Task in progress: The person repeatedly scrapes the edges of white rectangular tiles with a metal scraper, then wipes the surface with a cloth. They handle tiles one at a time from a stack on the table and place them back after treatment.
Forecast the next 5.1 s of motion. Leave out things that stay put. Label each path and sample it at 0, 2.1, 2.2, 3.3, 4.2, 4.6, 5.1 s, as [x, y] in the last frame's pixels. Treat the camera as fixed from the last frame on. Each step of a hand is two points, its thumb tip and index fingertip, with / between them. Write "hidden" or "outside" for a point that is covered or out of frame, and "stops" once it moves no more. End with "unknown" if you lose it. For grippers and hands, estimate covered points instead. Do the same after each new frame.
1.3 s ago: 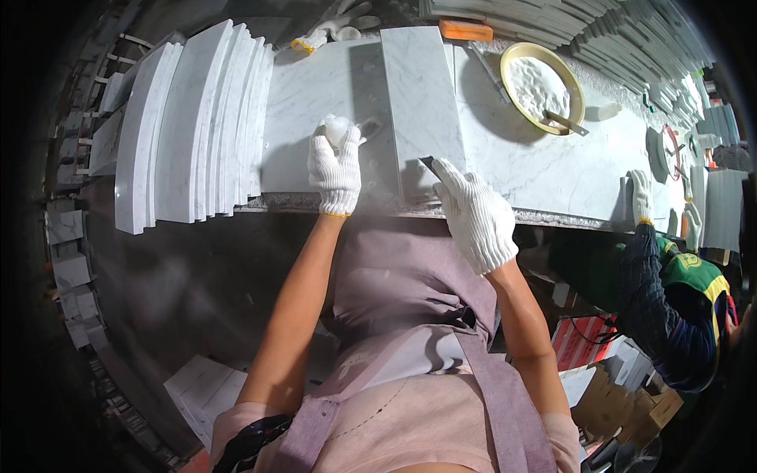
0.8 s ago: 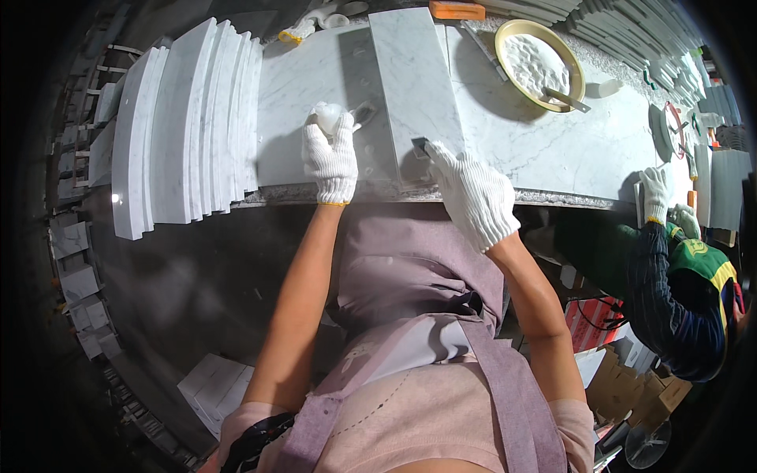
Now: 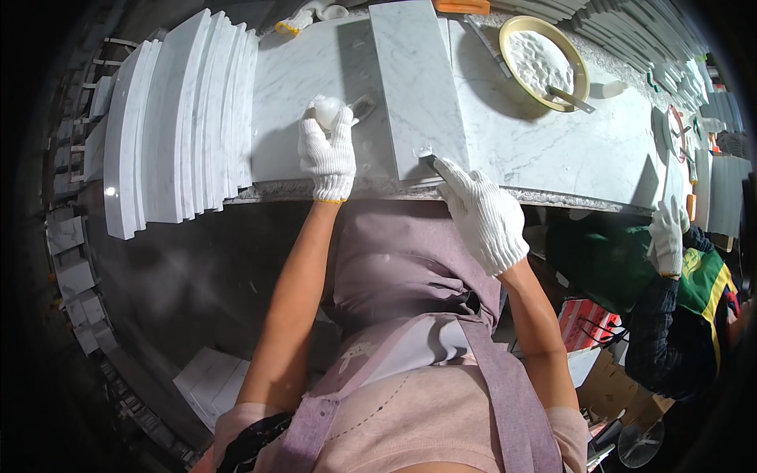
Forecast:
flat metal scraper blade: [432, 163] [427, 151] [425, 145] [429, 166] [431, 166] [415, 148] [422, 140]
right hand: [444, 189]/[441, 163] [437, 187]/[436, 155] [437, 184]/[436, 152] [439, 199]/[434, 168] [446, 200]/[438, 172] [432, 179]/[427, 150] [437, 176]/[431, 150]

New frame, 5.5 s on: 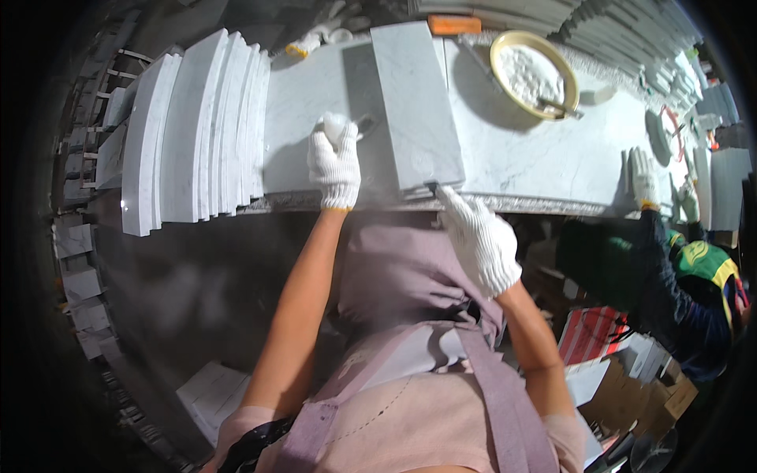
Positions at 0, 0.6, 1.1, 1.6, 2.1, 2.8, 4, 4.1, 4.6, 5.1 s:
flat metal scraper blade: [434, 189] [486, 158] [490, 136] stops
small translucent squeeze bottle: [335, 128] [342, 149] [348, 154] [358, 155] [371, 168] [374, 169] [378, 168] [378, 168] [379, 168] [368, 166]
left hand: [350, 125]/[325, 119] [351, 155]/[336, 145] [365, 161]/[346, 143] [375, 172]/[361, 147] [367, 178]/[363, 149] [362, 179]/[369, 149] [367, 177]/[375, 152] [366, 177]/[375, 152] [367, 177]/[376, 152] [370, 178]/[365, 150]
right hand: [447, 219]/[445, 188] [485, 190]/[492, 162] [484, 159]/[496, 133] stops

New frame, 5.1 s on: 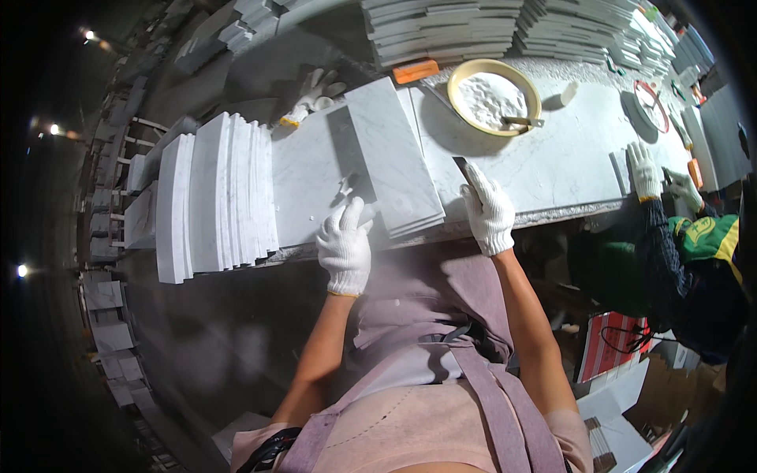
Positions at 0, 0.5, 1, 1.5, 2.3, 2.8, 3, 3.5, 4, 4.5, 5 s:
flat metal scraper blade: [462, 168] [464, 170] [462, 168] [468, 171] [493, 240] [485, 240] [479, 242] [478, 249] [479, 250] [474, 245] [460, 247]
small translucent squeeze bottle: [361, 214] [323, 185] [324, 169] stops
left hand: [365, 224]/[355, 201] [335, 182]/[322, 176] [335, 167]/[317, 165] [330, 177]/[306, 169] [418, 221]/[393, 180] [418, 206]/[396, 175] [407, 198]/[391, 169] [404, 206]/[387, 171] [399, 220]/[391, 193] [403, 232]/[391, 199] [408, 225]/[402, 199]
right hand: [466, 189]/[467, 163] [464, 190]/[468, 164] [463, 191]/[467, 166] [471, 190]/[469, 159] [486, 258]/[481, 249] [482, 255]/[480, 246] [478, 258]/[476, 249] [478, 266]/[475, 258] [478, 267]/[475, 258] [474, 262]/[471, 254] [461, 263]/[462, 252]

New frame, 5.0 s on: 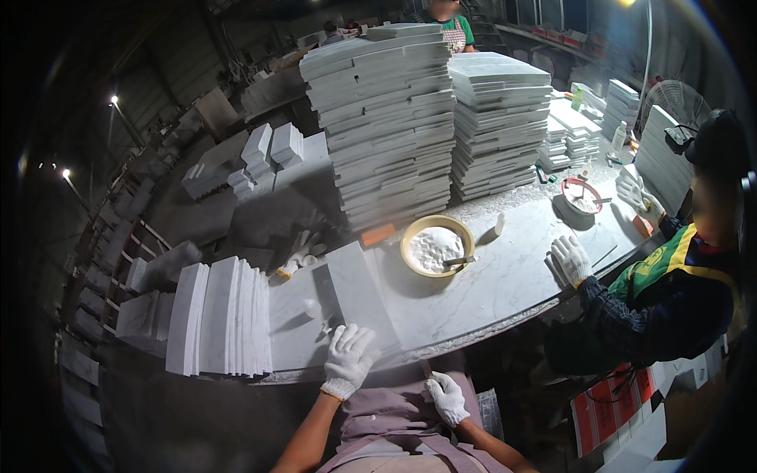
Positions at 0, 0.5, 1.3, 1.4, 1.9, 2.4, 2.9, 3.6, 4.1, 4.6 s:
flat metal scraper blade: [427, 370] [430, 378] hidden hidden hidden [442, 368] [451, 356] [427, 349] [412, 327] [370, 326]
left hand: [376, 354]/[370, 334] [369, 354]/[360, 333] [365, 361]/[350, 341] [364, 361]/[349, 340] [366, 356]/[349, 335] [373, 360]/[363, 336] [378, 355]/[371, 332] [378, 352]/[371, 329] [369, 349]/[362, 332] [372, 365]/[369, 347]
right hand: [428, 382]/[430, 374] [426, 385]/[428, 376] [428, 390]/[429, 380] [428, 390]/[429, 381] [435, 389]/[435, 381] [444, 380]/[444, 373] [451, 371]/[452, 364] [433, 366]/[431, 353] [426, 349]/[420, 325] [390, 335]/[382, 323]

